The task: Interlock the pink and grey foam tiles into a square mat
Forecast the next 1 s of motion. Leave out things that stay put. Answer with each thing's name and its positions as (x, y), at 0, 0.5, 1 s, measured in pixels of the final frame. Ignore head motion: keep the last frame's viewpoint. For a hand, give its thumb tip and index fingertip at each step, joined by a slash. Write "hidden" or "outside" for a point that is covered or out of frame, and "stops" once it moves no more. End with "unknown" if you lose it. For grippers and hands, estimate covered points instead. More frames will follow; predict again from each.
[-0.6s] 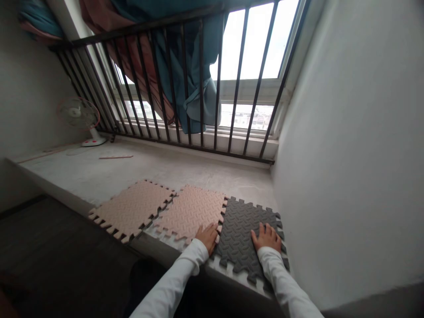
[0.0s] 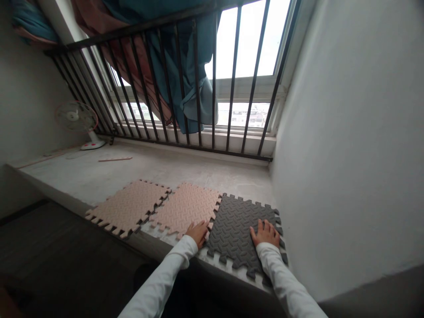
left hand: (203, 239)/(210, 230) (211, 240)/(212, 225) (218, 229)/(214, 218)

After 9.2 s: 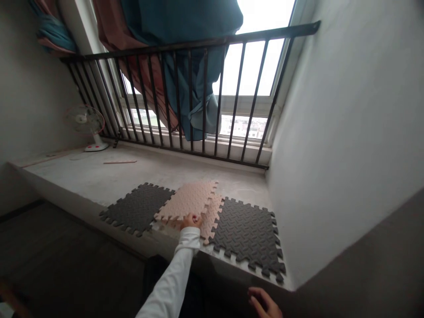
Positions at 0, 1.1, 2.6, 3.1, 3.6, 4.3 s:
pink foam tile: (188, 201) (250, 220) (248, 189) stops
left hand: (198, 217)/(195, 219) (212, 240)/(208, 226) stops

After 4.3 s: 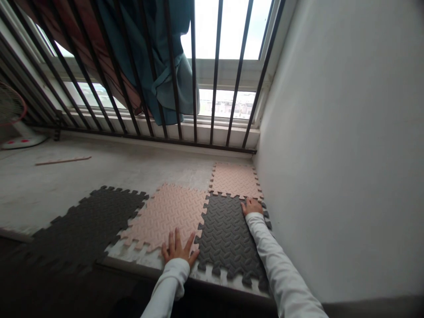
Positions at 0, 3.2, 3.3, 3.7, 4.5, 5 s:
grey foam tile: (85, 229) (85, 229) (85, 229) (89, 225) (178, 175) (187, 174)
right hand: (242, 202)/(247, 198) (211, 200)/(212, 193) (213, 199)/(214, 191) (230, 198)/(235, 190) unknown

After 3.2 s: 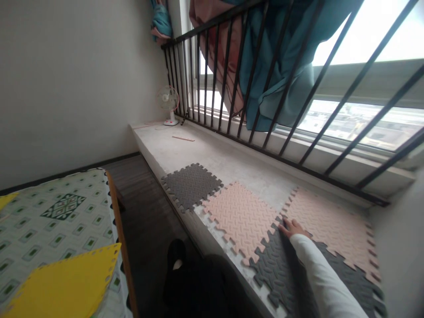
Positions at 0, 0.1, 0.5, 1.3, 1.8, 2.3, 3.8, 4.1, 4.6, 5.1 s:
grey foam tile: (191, 185) (191, 185) (192, 185) (255, 181) (263, 184) stops
right hand: (280, 224)/(283, 217) (283, 224)/(287, 217) (311, 240)/(321, 234) unknown

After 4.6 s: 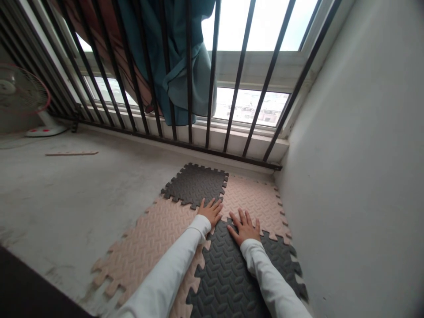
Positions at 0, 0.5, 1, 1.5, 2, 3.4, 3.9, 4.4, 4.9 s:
left hand: (223, 214)/(225, 205) (198, 209)/(193, 199) (185, 203)/(176, 199) (182, 206)/(179, 195) unknown

